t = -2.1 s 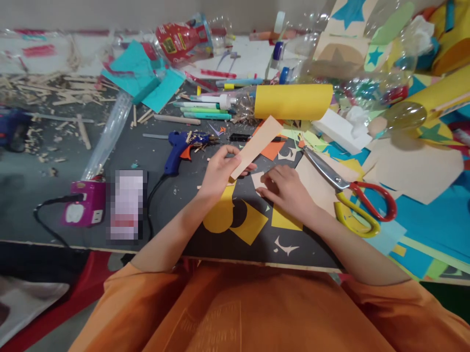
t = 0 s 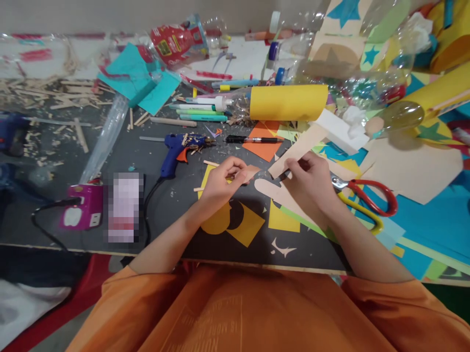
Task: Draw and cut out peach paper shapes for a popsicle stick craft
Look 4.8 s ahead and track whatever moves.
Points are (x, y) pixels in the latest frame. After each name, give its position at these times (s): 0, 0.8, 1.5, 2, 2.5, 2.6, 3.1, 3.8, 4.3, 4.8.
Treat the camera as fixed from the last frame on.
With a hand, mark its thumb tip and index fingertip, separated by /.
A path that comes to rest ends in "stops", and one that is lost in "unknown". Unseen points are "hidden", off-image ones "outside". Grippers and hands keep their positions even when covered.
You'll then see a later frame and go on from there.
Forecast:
small rounded peach paper piece: (266, 187) (272, 173) (274, 173) (281, 163) (282, 165) (280, 165) (280, 166) (278, 167) (277, 170) (276, 172)
small rounded peach paper piece: (250, 173) (246, 169) (256, 191) stops
blue hot glue gun: (177, 147) (177, 147) (177, 147) (182, 141) (220, 151) (219, 150) (224, 153) (222, 152) (220, 150) (218, 148)
left hand: (249, 172)/(245, 173) (245, 170)/(240, 157) (207, 149)/(201, 149) (190, 153)/(179, 149) (223, 168)/(210, 150) (220, 168)/(210, 153) (220, 170)/(211, 156) (217, 169)/(210, 154) stops

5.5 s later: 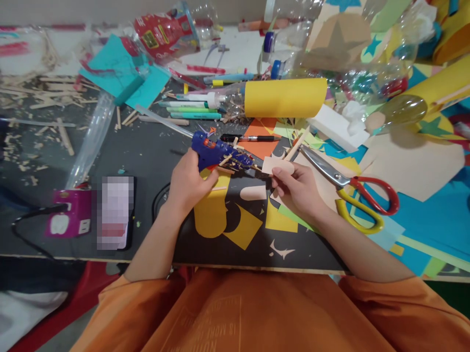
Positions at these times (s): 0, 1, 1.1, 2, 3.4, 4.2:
small rounded peach paper piece: (277, 166) (276, 168) (279, 165) (276, 164) (272, 175) (269, 177)
small rounded peach paper piece: (253, 193) (253, 193) (253, 193) (246, 171) (247, 175) (243, 177)
blue hot glue gun: (216, 154) (155, 136) (157, 140) stops
left hand: (212, 169)/(205, 154) (172, 157)/(153, 143) (169, 156)/(150, 148) (254, 175)/(245, 173) (253, 171)/(242, 183) (256, 179)/(240, 179)
right hand: (271, 168)/(275, 181) (271, 169)/(275, 180) (272, 166)/(276, 178) (270, 167)/(275, 176) (264, 175)/(270, 192) (263, 178)/(269, 194)

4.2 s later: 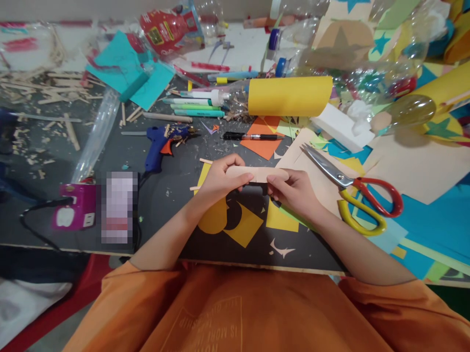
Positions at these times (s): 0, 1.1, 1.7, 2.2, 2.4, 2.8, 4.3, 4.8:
small rounded peach paper piece: (271, 175) (268, 177) (267, 174) (264, 181) (265, 189) (257, 187) stops
small rounded peach paper piece: (245, 175) (242, 174) (243, 167) (248, 158) (254, 164) (267, 162) (263, 163) (261, 161)
left hand: (258, 177)/(242, 177) (253, 177)/(246, 166) (257, 178)/(250, 170) (257, 178)/(250, 183) (257, 182)/(249, 188) (253, 177)/(250, 184) stops
right hand: (265, 177)/(270, 193) (262, 180)/(268, 195) (266, 172)/(271, 173) (261, 177)/(265, 178) stops

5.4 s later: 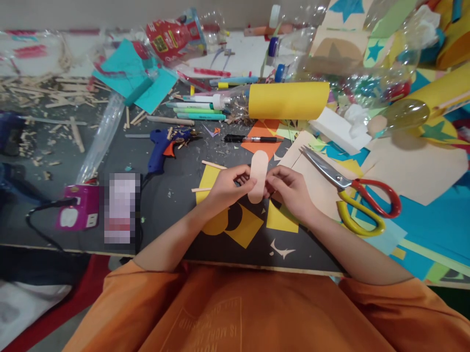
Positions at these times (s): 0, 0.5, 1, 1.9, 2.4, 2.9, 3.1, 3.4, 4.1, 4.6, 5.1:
long peach paper strip: (293, 152) (293, 152) (293, 152) (286, 163) (291, 150) (247, 174) (258, 193) (262, 181) (229, 158) (253, 177) (238, 171)
small rounded peach paper piece: (256, 191) (258, 191) (254, 192) (245, 184) stops
left hand: (256, 180)/(251, 185) (256, 182)/(252, 187) (254, 178)/(248, 185) (245, 170)/(245, 159) (258, 182)/(260, 167) (252, 173)/(262, 165) (271, 204)/(267, 194) (259, 197)/(260, 202) (236, 160)/(225, 134) (254, 180)/(256, 179) (241, 169)/(242, 165)
right hand: (262, 177)/(266, 182) (257, 181)/(263, 185) (259, 182)/(267, 185) (284, 165)/(284, 156) (288, 170)/(279, 173) (261, 202)/(256, 204) (269, 186)/(264, 192) (262, 187)/(261, 178) (259, 202)/(270, 214) (262, 183)/(262, 175) (278, 171)/(268, 171)

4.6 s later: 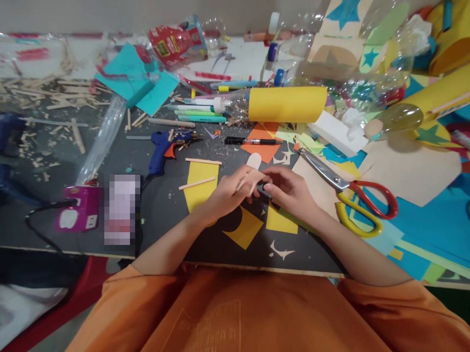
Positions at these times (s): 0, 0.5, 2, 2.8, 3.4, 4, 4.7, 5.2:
long peach paper strip: (253, 178) (238, 172) (256, 175) (257, 177) (259, 176) (259, 175) (262, 173) (261, 171)
left hand: (253, 181)/(256, 180) (241, 171)/(242, 166) (254, 175)/(250, 168) (255, 178)/(254, 165) (255, 175)/(249, 170) (253, 172)/(250, 167) (248, 171)/(252, 171) (246, 171)/(255, 165)
right hand: (262, 184)/(262, 177) (277, 172)/(268, 172) (262, 173)/(266, 181) (261, 176)/(265, 181) (261, 175)/(265, 182) (261, 175)/(270, 182) (266, 171)/(275, 179) (266, 172)/(274, 180)

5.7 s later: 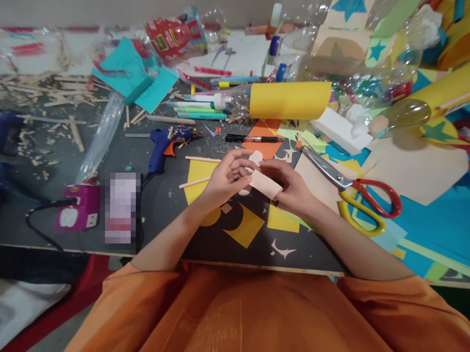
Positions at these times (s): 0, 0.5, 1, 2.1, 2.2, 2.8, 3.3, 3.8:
long peach paper strip: (265, 185) (268, 189) (267, 194) (253, 173) (253, 173) (254, 178) (259, 185) (260, 186)
scissors with red and yellow handles: (348, 184) (348, 184) (348, 184) (349, 185) (348, 185) (332, 190) (316, 190) (311, 189)
left hand: (254, 178)/(254, 155) (262, 187)/(260, 164) (262, 186)/(259, 170) (252, 177)/(258, 163) (251, 177)/(258, 162) (254, 183)/(262, 161) (261, 190)/(269, 169) (262, 192)/(270, 170)
right hand: (260, 187)/(255, 173) (267, 175)/(255, 177) (267, 179)/(263, 180) (358, 205)/(347, 179) (357, 204)/(346, 182) (328, 203)/(331, 187) (312, 206)/(311, 187) (306, 204)/(306, 187)

